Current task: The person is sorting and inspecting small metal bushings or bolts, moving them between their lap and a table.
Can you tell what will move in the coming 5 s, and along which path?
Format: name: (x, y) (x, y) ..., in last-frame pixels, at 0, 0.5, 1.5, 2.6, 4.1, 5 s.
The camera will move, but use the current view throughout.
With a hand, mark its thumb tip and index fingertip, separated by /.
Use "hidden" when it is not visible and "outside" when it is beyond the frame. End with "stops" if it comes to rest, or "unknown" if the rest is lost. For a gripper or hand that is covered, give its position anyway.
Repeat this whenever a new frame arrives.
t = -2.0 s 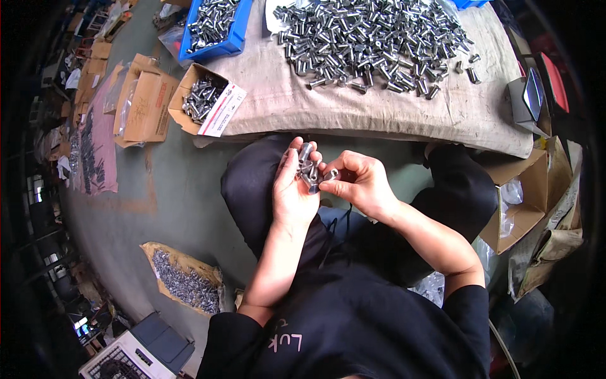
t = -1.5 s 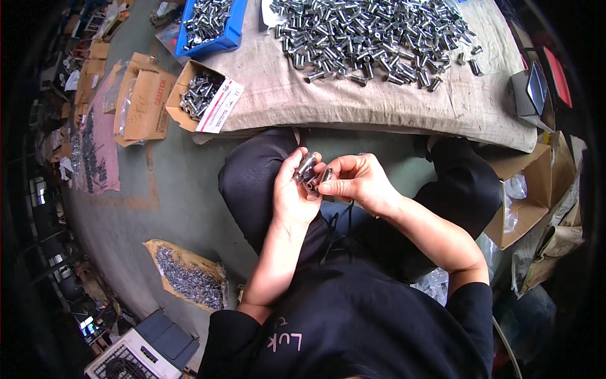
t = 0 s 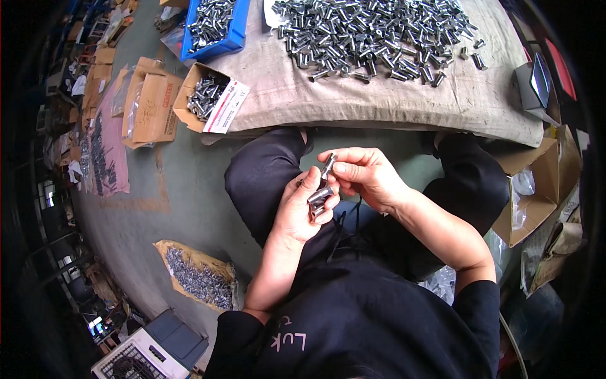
handful of shiny metal bushings: (317, 197) (319, 197) (281, 171) (310, 194) (314, 194) (317, 185)
left hand: (306, 167)/(329, 180) (308, 164)/(332, 177) (256, 137)/(282, 146) (300, 166)/(321, 172) (329, 193)/(320, 152) (330, 183)/(326, 169)
right hand: (335, 165)/(321, 159) (341, 153)/(326, 159) (336, 159)/(330, 156) (335, 177)/(335, 168) (326, 190)/(324, 185) (334, 165)/(332, 184)

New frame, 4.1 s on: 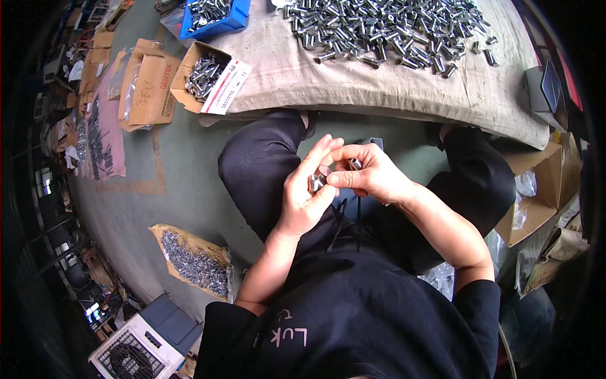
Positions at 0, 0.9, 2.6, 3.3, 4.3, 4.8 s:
handful of shiny metal bushings: (317, 181) (320, 172) (344, 169) (333, 177) (344, 181) (342, 179)
left hand: (333, 181)/(326, 137) (334, 170)/(331, 155) (321, 170)/(318, 153) (301, 154)/(305, 125) (318, 172)/(336, 168) (331, 182)/(331, 170)
right hand: (331, 177)/(328, 172) (340, 152)/(336, 171) (331, 177)/(332, 168) (327, 182)/(324, 174) (325, 199)/(339, 169) (325, 193)/(340, 165)

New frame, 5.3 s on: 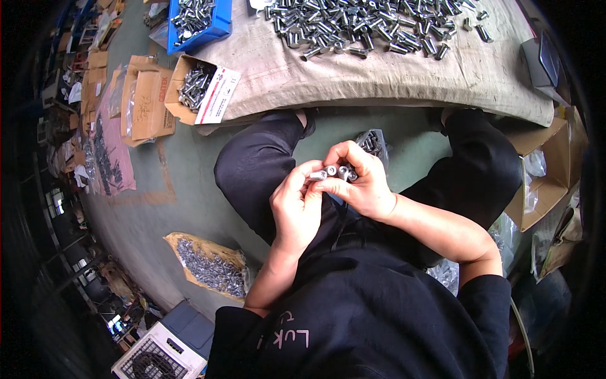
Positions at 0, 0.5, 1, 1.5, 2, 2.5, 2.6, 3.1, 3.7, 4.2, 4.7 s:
handful of shiny metal bushings: (336, 173) (337, 173) (356, 157) (352, 160) (340, 165) (350, 159) (345, 165) (334, 182) (318, 168) (322, 167) (306, 172)
left hand: (322, 180)/(319, 166) (316, 182)/(315, 160) (279, 151)/(296, 144) (294, 160)/(309, 147) (314, 167)/(310, 152) (313, 178)/(290, 130) (307, 178)/(286, 129) (317, 187)/(314, 129) (311, 145)/(336, 142) (306, 143)/(325, 149) (296, 155)/(311, 144)
right hand: (318, 186)/(329, 165) (317, 186)/(325, 167) (360, 133)/(347, 142) (335, 149)/(329, 148) (320, 177)/(315, 164) (344, 135)/(338, 141) (334, 153)/(329, 153) (324, 193)/(310, 178) (322, 174)/(319, 160) (351, 131)/(345, 128) (347, 135)/(336, 139)

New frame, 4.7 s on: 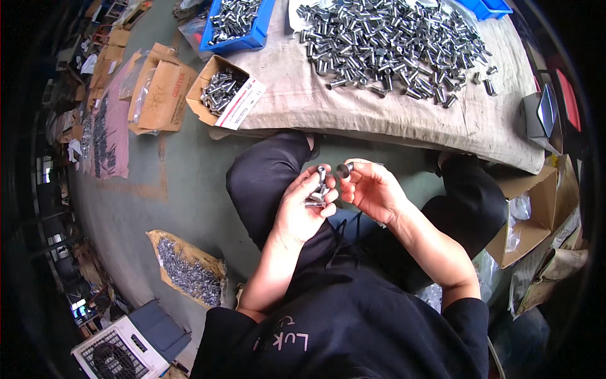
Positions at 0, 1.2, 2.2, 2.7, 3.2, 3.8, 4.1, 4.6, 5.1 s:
handful of shiny metal bushings: (317, 190) (307, 186) (308, 195) (304, 192) (303, 192) (325, 200) (316, 199) (306, 190) (304, 188)
left hand: (311, 174)/(326, 166) (326, 187)/(320, 171) (330, 192)/(320, 167) (325, 193)/(321, 174) (325, 189)/(321, 169) (307, 174)/(333, 173) (303, 176)/(321, 179) (318, 192)/(316, 170) (315, 187)/(317, 167)
right hand: (359, 163)/(348, 165) (343, 182)/(336, 169) (341, 179)/(336, 175) (340, 182)/(333, 170) (347, 176)/(340, 173) (325, 199)/(324, 190) (336, 191)/(333, 181) (340, 185)/(336, 176) (339, 192)/(337, 178)

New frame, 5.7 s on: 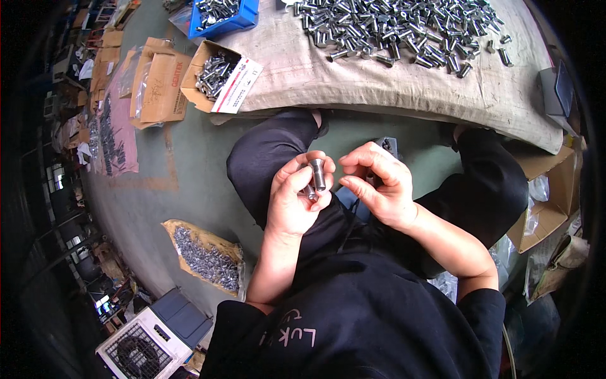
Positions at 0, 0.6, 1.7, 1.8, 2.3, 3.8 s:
handful of shiny metal bushings: (313, 181) (319, 180) (319, 182) (322, 181) (319, 179) (327, 185)
left hand: (305, 166)/(320, 153) (314, 171)/(316, 157) (300, 155)/(325, 139) (298, 153)/(325, 140) (316, 164)/(326, 155) (312, 162)/(324, 140)
right hand: (344, 180)/(345, 163) (334, 188)/(333, 176) (353, 158)/(355, 166) (338, 172)/(334, 174) (341, 171)/(339, 158) (335, 181)/(329, 171)

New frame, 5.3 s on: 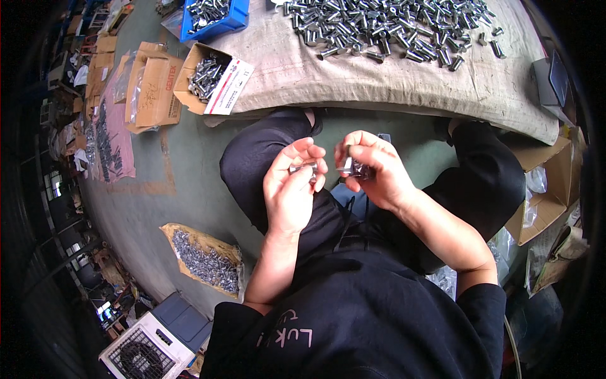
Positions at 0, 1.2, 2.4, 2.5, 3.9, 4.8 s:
left hand: (307, 162)/(308, 140) (313, 164)/(316, 147) (327, 171)/(308, 128) (329, 171)/(312, 128) (334, 171)/(331, 156) (344, 170)/(346, 158)
right hand: (349, 150)/(343, 148) (341, 161)/(336, 150) (328, 179)/(331, 166) (327, 180)/(329, 166) (347, 146)/(334, 149) (360, 136)/(345, 146)

